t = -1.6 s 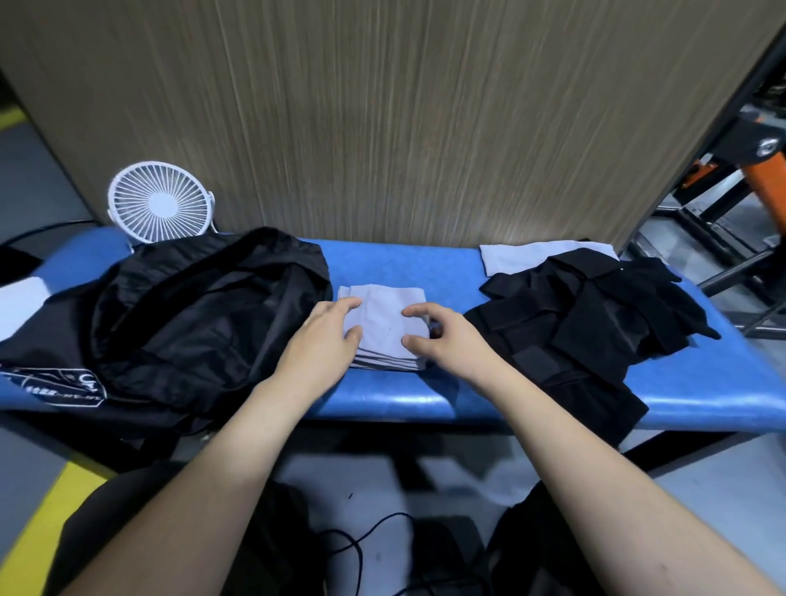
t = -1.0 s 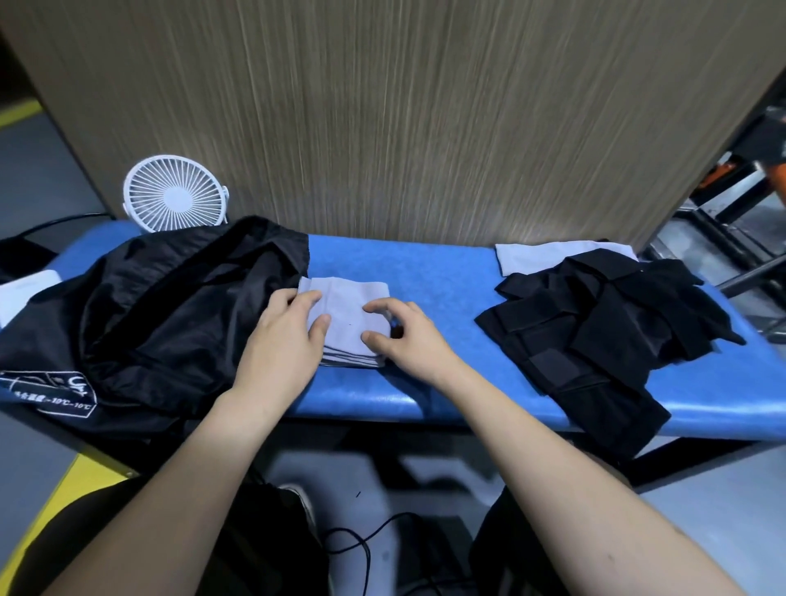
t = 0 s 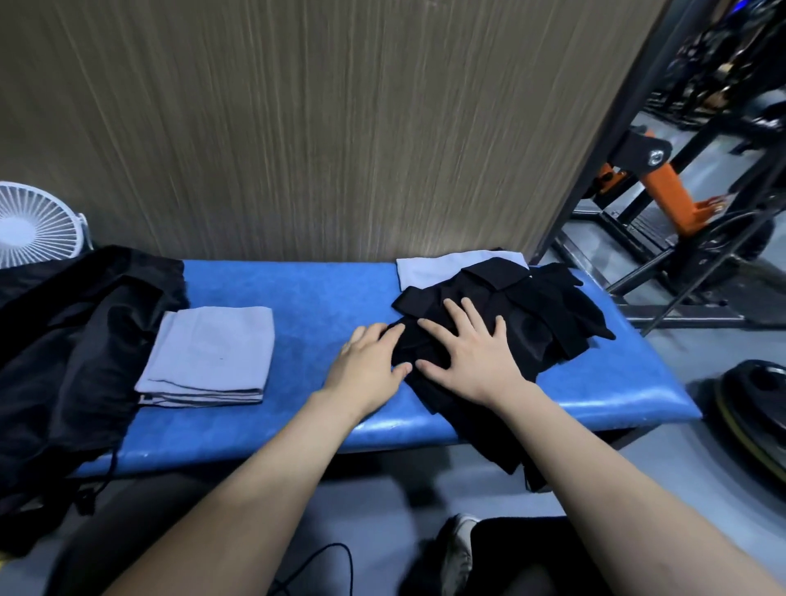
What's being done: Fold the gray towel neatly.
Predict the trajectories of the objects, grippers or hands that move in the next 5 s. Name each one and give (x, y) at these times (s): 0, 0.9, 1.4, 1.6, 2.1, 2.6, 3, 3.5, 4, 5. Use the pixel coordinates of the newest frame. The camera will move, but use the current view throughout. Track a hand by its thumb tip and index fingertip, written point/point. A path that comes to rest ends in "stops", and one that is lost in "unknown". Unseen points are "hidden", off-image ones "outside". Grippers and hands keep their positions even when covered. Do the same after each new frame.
gray towel: (448, 268) (448, 268) (515, 262) (512, 261) (513, 262) (514, 262) (516, 262) (461, 257) (389, 268) (385, 377)
pile of black strapped protective gear: (504, 344) (568, 349) (556, 343) stops
left hand: (410, 358)/(401, 315) (461, 335)/(454, 308) (404, 300)/(387, 270) (407, 300)/(390, 272) (454, 290)/(448, 290) (470, 282)/(466, 276) (469, 270)/(466, 260) (430, 241)/(446, 229) (346, 265)/(353, 245) (321, 389)/(321, 335)
right hand: (420, 360)/(422, 317) (486, 335)/(484, 309) (464, 302)/(460, 272) (463, 293)/(461, 272) (468, 287)/(470, 278) (467, 295)/(460, 269) (471, 295)/(466, 257) (481, 278)/(474, 260) (464, 283)/(454, 268) (471, 405)/(442, 382)

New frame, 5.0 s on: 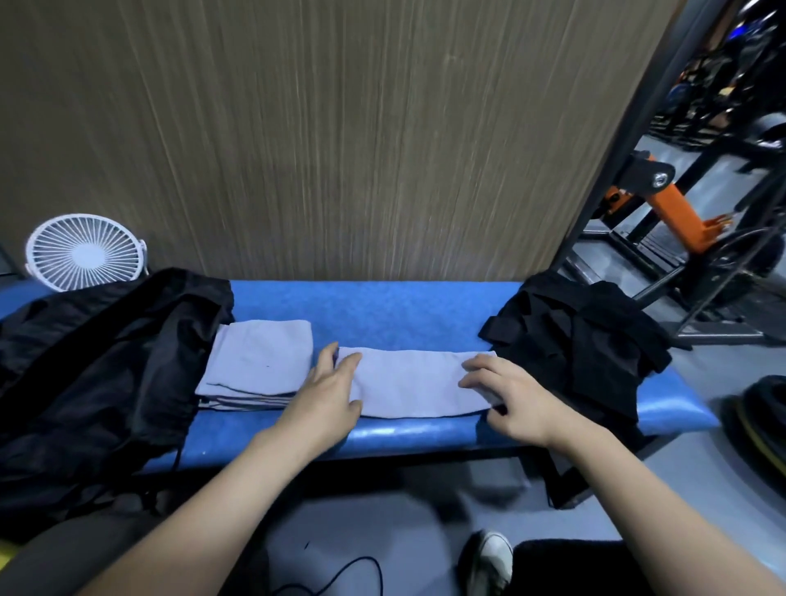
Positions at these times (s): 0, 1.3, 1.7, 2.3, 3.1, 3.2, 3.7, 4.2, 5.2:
gray towel: (415, 383) (424, 381) (423, 380) (431, 378) (441, 384) (443, 386) (451, 381) (414, 384) (413, 383)
left hand: (356, 395)/(355, 346) (443, 410)/(445, 379) (441, 410)/(445, 381) (418, 394)/(422, 372) (391, 391)/(386, 369) (393, 393)/(387, 370) (386, 400)/(381, 370) (387, 399)/(382, 368) (392, 395)/(380, 364)
right hand: (495, 410)/(466, 390) (502, 427)/(487, 371) (510, 402)/(487, 377) (520, 375)/(507, 376) (500, 372)/(506, 338) (502, 384)/(496, 344) (528, 376)/(506, 352) (433, 364)/(417, 346) (439, 389)/(434, 364)

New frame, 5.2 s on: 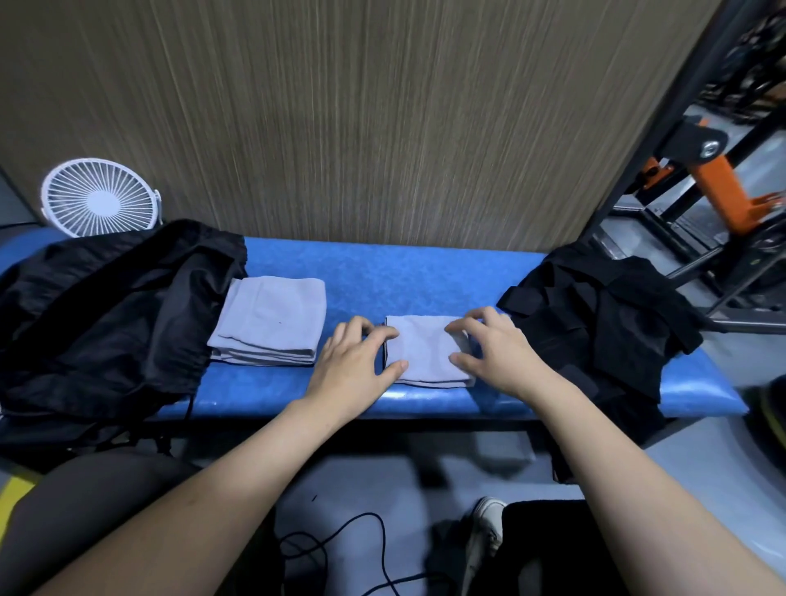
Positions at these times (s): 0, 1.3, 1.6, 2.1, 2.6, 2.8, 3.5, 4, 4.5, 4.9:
gray towel: (426, 349) (452, 321) (445, 313) (350, 301) (273, 298) (272, 303) (281, 302) (276, 309) (277, 304) (294, 308)
left hand: (404, 359)/(394, 328) (436, 319)/(431, 282) (419, 312)/(422, 273) (325, 315)/(329, 282) (238, 306)/(238, 273) (234, 312)/(234, 281) (245, 302)/(260, 268) (270, 325)/(266, 281) (274, 322)/(274, 283) (333, 304)/(335, 285)
right hand: (453, 356)/(449, 331) (478, 332)/(478, 290) (480, 331)/(478, 303) (380, 318)/(376, 282) (311, 313)/(308, 282) (305, 318)/(302, 291) (312, 317)/(313, 291) (296, 337)/(299, 291) (301, 337)/(307, 292) (367, 332)/(367, 300)

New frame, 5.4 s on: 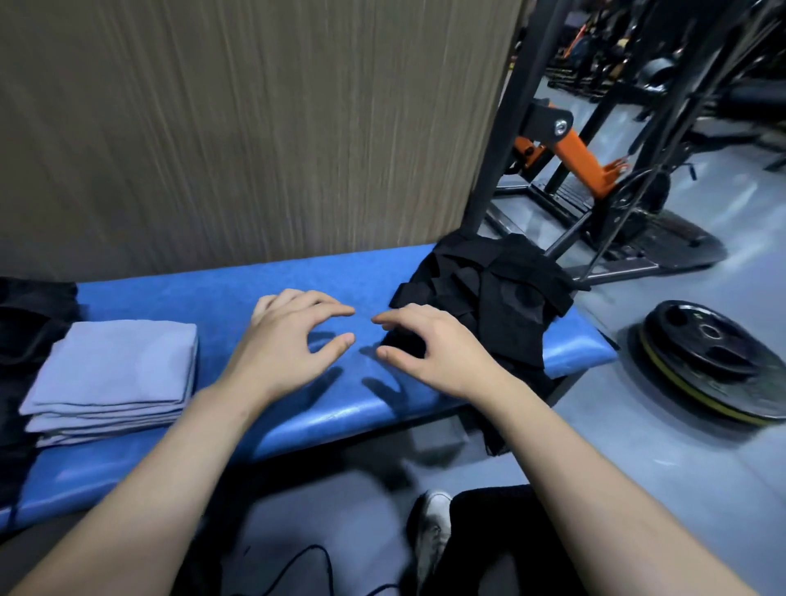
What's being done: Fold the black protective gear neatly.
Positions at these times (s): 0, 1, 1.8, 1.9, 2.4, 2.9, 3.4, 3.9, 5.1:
black knee sleeve with gray ring: (510, 307) (517, 303) (495, 295) (488, 296) (456, 304) (416, 309) (383, 331) (346, 326) (276, 359)
left hand: (352, 335)/(352, 314) (449, 349)/(445, 328) (481, 314)/(484, 322) (469, 310)/(471, 313) (403, 309)/(413, 303) (344, 310)/(351, 316) (306, 336)/(304, 294) (281, 325)/(282, 310) (197, 333)/(206, 308)
right hand: (380, 349)/(375, 321) (510, 360)/(507, 335) (480, 326)/(476, 325) (466, 332)/(463, 331) (459, 338)/(459, 311) (460, 305)/(472, 291) (438, 321)/(440, 291) (414, 312)/(404, 291) (381, 339)/(357, 313)

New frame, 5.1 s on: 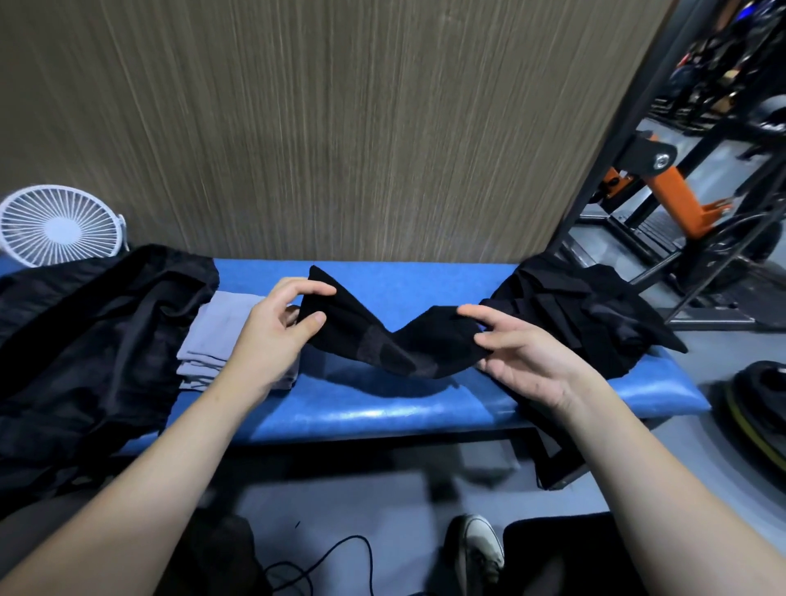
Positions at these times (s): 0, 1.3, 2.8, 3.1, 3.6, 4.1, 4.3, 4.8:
black knee sleeve with gray ring: (393, 348) (414, 365) (384, 362) (389, 363) (362, 356) (369, 356) (352, 355) (352, 355)
left hand: (320, 315)/(334, 294) (342, 370)/(359, 347) (341, 364)/(352, 329) (360, 370)/(371, 343) (340, 359)/(346, 330) (368, 335)/(367, 322) (411, 333)/(409, 328) (502, 360)/(503, 358)
right hand: (475, 347)/(454, 319) (461, 335)/(445, 310) (411, 379)/(404, 346) (414, 377)/(404, 346) (390, 373)/(380, 342) (420, 351)/(411, 337) (457, 349)/(446, 341) (610, 347)/(601, 336)

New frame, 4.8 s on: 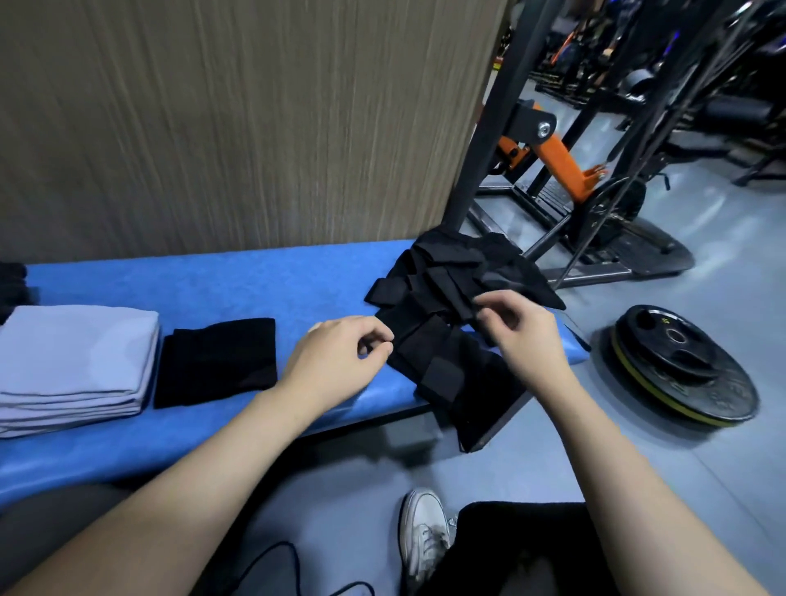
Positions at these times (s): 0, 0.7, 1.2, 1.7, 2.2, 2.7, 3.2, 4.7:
black knee sleeve with gray ring: (506, 280) (513, 284) (527, 285) (559, 254) (525, 191) (330, 257) (257, 276) (271, 343)
left hand: (386, 343)/(388, 340) (469, 317)/(469, 281) (528, 295)/(519, 270) (549, 241)/(548, 238) (459, 222)/(485, 186) (247, 267)/(269, 257) (178, 321)/(185, 308) (191, 368)/(202, 354)
right hand: (493, 314)/(484, 305) (539, 308)/(552, 290) (542, 306)/(545, 286) (594, 254)/(587, 247) (584, 195)/(579, 186) (420, 246)/(415, 239) (354, 279)/(351, 276) (342, 365)/(336, 321)

